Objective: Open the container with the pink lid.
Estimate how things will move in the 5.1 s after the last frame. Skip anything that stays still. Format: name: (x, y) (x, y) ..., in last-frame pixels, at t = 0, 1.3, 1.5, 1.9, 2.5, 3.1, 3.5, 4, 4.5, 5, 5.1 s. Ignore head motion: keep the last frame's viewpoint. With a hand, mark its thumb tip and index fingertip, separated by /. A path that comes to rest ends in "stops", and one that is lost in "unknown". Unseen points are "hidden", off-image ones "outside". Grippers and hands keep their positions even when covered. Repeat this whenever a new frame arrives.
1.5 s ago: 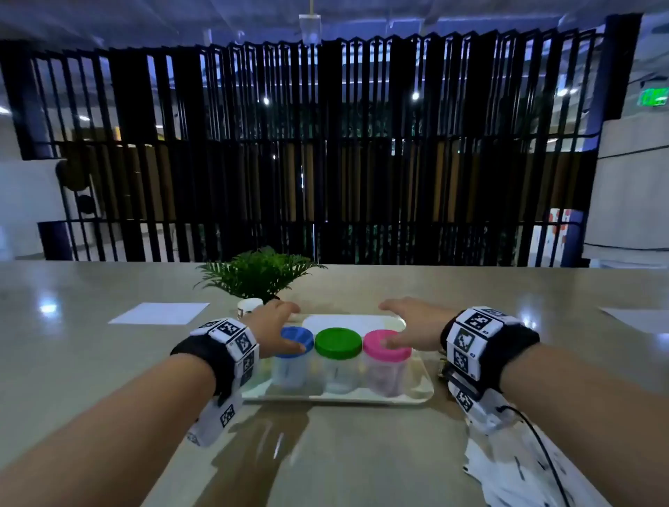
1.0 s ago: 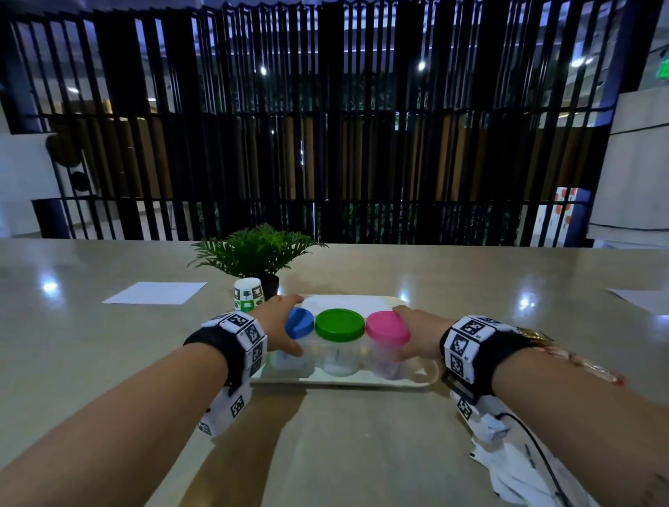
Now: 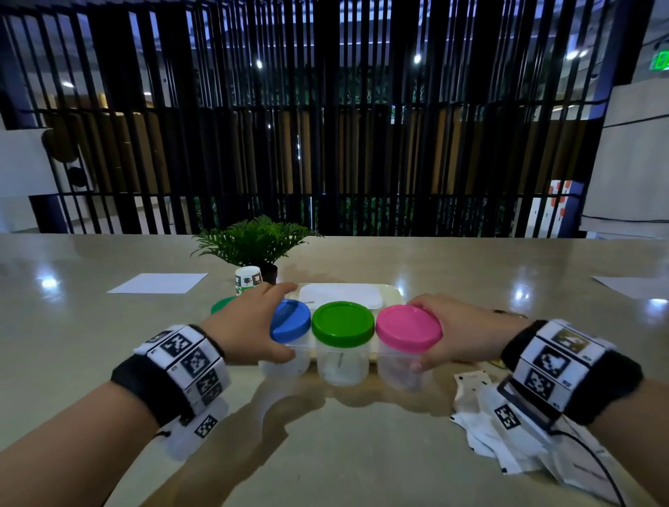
clear three-cup plastic container: (343, 350) (358, 416) (357, 410) (357, 407) stops
round pink lid: (408, 326) (413, 382) (413, 376) (412, 375) (410, 371) (411, 371) (411, 371) (410, 370) (416, 355) (439, 427) (436, 460)
left hand: (296, 352)/(296, 282) (370, 421)/(364, 351) (369, 416)/(363, 349) (366, 416)/(364, 348) (364, 412)/(362, 345) stops
right hand: (407, 370)/(401, 309) (387, 411)/(410, 366) (389, 406)/(410, 363) (400, 409)/(402, 361) (420, 415)/(385, 338) (380, 389)/(395, 339) (373, 385)/(399, 343) (382, 391)/(394, 354) (403, 382)/(388, 332) (440, 481)/(433, 408) outside/(430, 437)

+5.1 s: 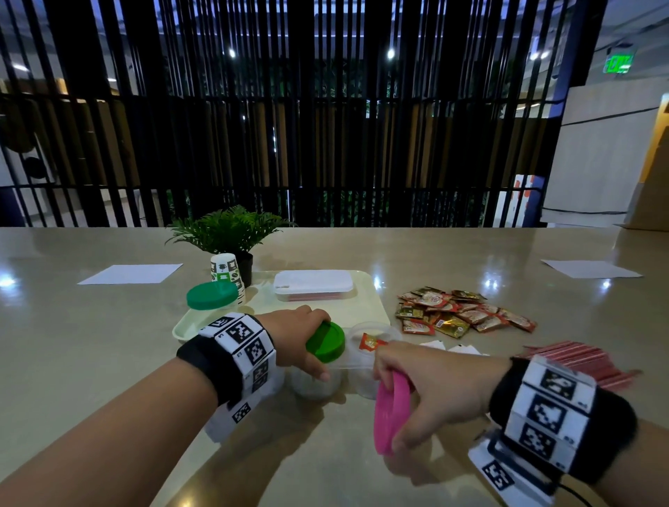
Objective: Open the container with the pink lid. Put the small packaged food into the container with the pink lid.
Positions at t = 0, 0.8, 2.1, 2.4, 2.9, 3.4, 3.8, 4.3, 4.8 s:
clear three-cup plastic container: (324, 370) (322, 372) (341, 376) (339, 377) (339, 377) (351, 370) stops
round pink lid: (391, 412) (397, 445) (393, 435) stops
left hand: (329, 376)/(328, 319) (324, 380)/(323, 321) (357, 374)/(365, 323) (357, 373)/(356, 344) (358, 374)/(361, 350) stops
right hand: (387, 445)/(384, 389) (409, 488)/(369, 428) (370, 367)/(359, 349) (373, 366)/(368, 356) (370, 362)/(372, 353) (448, 308)/(451, 309) (441, 300)/(446, 291) (433, 318)/(444, 315) (449, 307)/(444, 294)

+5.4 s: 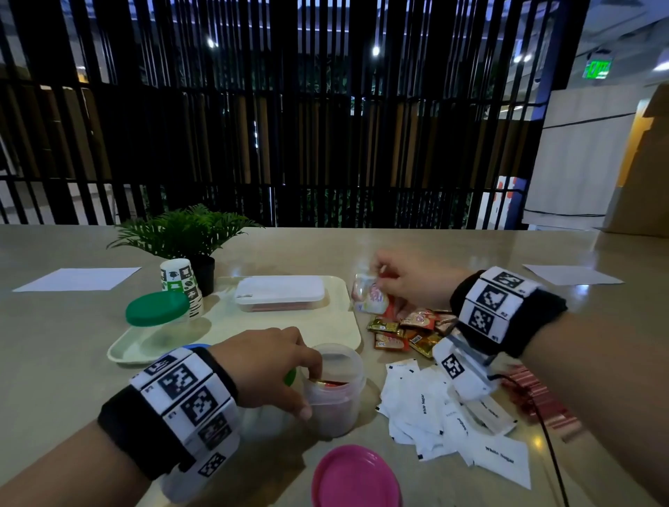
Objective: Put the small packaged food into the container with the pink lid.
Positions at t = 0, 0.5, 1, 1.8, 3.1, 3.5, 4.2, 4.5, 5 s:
red and white creamer packet: (371, 295) (336, 369) (325, 379) hidden hidden hidden hidden hidden hidden
red and white creamer packet: hidden hidden hidden hidden (448, 327) (458, 328) (339, 348) (325, 381) (323, 387)
left hand: (315, 411)/(326, 373) (314, 408)/(326, 365) (313, 411)/(318, 356) (323, 406)/(321, 374) (321, 401)/(326, 379) (321, 402)/(324, 377) (317, 403)/(319, 368) stops
right hand: (376, 283)/(374, 284) (327, 353)/(311, 348) (333, 370)/(320, 370) (319, 378)/(313, 383) (443, 337)/(453, 319) (455, 317)/(459, 314) (337, 333)/(339, 339) (326, 374)/(335, 378) (330, 382)/(333, 386)

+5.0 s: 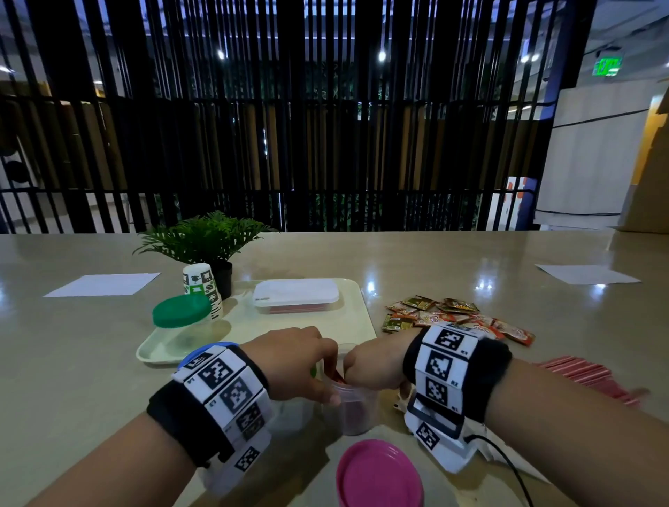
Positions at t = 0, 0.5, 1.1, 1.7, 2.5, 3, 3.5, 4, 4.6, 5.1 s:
red and white creamer packet: hidden hidden hidden hidden (429, 279) (359, 329) (356, 375) (342, 374) hidden hidden
left hand: (340, 399)/(336, 369) (339, 397)/(348, 356) (344, 398)/(355, 373) (349, 398)/(359, 377) (345, 397)/(356, 374) (345, 398)/(353, 373) (345, 398)/(352, 368) (344, 399)/(346, 356) (343, 396)/(351, 363) (348, 397)/(359, 366)
right hand: (350, 379)/(353, 383) (351, 375)/(357, 384) (351, 374)/(355, 385) (437, 303)/(447, 305) (428, 281)/(426, 272) (359, 329)/(366, 328) (347, 360)/(344, 336) (350, 375)/(352, 371) (351, 349)/(353, 361) (474, 319)/(477, 320)

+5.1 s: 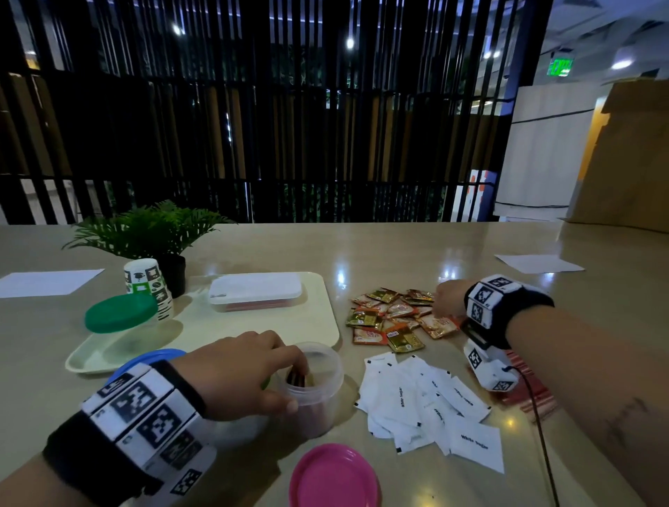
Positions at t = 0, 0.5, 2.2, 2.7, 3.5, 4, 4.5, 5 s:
red and white creamer packet: (437, 326) (425, 327) (299, 377) hidden hidden hidden hidden hidden
red and white creamer packet: (400, 309) (400, 309) hidden hidden hidden hidden (378, 317) (367, 288)
left hand: (304, 402)/(317, 368) (302, 402)/(318, 365) (299, 404)/(302, 359) (301, 401)/(316, 358) (304, 403)/(317, 370) stops
right hand: (435, 312)/(438, 312) (431, 337)/(442, 336) (308, 379)/(312, 370) unknown

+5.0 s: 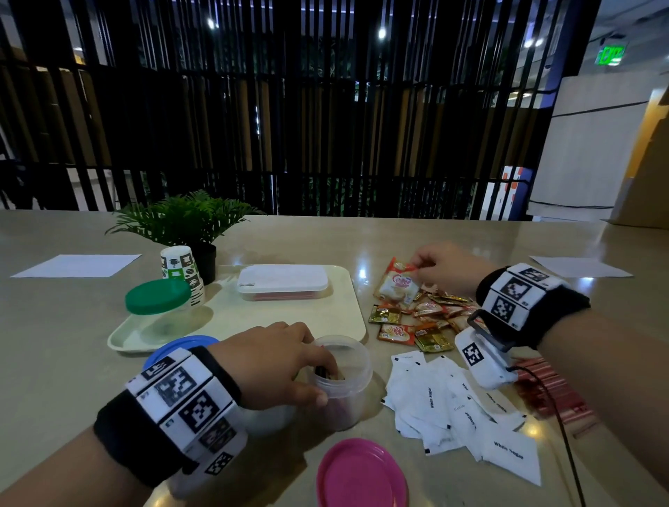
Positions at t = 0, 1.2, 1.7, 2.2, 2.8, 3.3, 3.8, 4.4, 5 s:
red and white creamer packet: (398, 284) (334, 369) (328, 366) (329, 369) (333, 370) (345, 366) stops
red and white creamer packet: (396, 335) (396, 335) (396, 335) (396, 335) (396, 335) (396, 335) (396, 332) (397, 332) (369, 308)
left hand: (330, 396)/(346, 367) (330, 396)/(339, 352) (330, 397)/(319, 358) (330, 398)/(334, 361) (331, 394)/(339, 349) (333, 394)/(346, 354) stops
right hand: (412, 274)/(409, 277) (342, 366)/(344, 370) (339, 362)/(338, 364) (331, 361)/(337, 362) (337, 355)/(341, 358) (404, 334)/(407, 325) (400, 344)/(412, 329) (405, 327)/(422, 327) (366, 279)/(370, 286)

